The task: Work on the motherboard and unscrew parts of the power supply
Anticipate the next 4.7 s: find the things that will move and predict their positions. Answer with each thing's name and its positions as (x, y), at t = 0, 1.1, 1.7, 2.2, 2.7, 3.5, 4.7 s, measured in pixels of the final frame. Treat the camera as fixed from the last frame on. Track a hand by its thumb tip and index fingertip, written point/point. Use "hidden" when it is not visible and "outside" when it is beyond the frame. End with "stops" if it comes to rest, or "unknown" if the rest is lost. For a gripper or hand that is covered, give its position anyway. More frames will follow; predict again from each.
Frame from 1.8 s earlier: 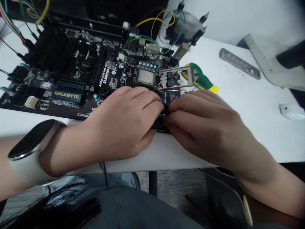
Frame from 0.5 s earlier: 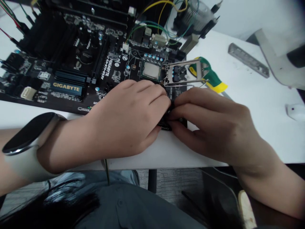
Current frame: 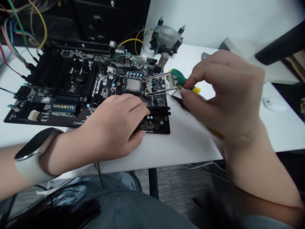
yellow-handled needle-nose pliers: (187, 108) (187, 108) (199, 112) (199, 112) (199, 113) (189, 139) (188, 141)
left hand: (143, 126)/(146, 115) (152, 116)/(138, 120) (147, 112)/(141, 118) (148, 117)/(139, 119) (148, 116)/(139, 120) (141, 113)/(141, 120) (140, 115)/(139, 118)
right hand: (187, 89)/(187, 94) (186, 85)/(182, 89) (202, 117)/(203, 111) (201, 117)/(204, 118) (201, 116)/(203, 117) (198, 144)/(201, 147) (196, 147)/(199, 150)

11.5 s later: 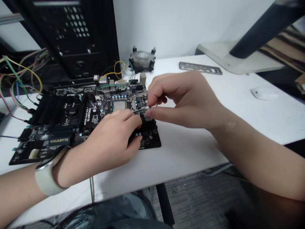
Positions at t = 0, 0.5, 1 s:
small capacitor: (147, 108) (142, 121) (140, 118)
left hand: (138, 133)/(136, 132) (140, 118)/(141, 124) (143, 115)/(139, 126)
right hand: (147, 110)/(155, 111) (146, 115)/(148, 123) (145, 115)/(142, 124)

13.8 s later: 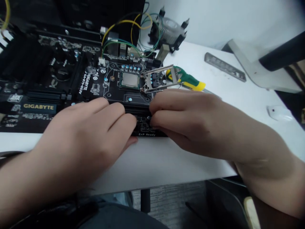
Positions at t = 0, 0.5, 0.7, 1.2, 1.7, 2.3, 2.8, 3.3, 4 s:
left hand: (134, 134)/(125, 126) (134, 133)/(124, 126) (133, 134)/(124, 128) (138, 132)/(128, 123) (150, 108)/(143, 119) (154, 110)/(141, 123) (163, 112)/(140, 125) (153, 109)/(139, 120) (151, 109)/(138, 120)
right hand: (162, 115)/(163, 131) (159, 116)/(156, 129) (157, 116)/(155, 126) (173, 102)/(168, 113) (167, 86)/(171, 93) (169, 89)/(174, 94) (171, 87)/(180, 96) (172, 88)/(180, 97) (171, 89)/(167, 92)

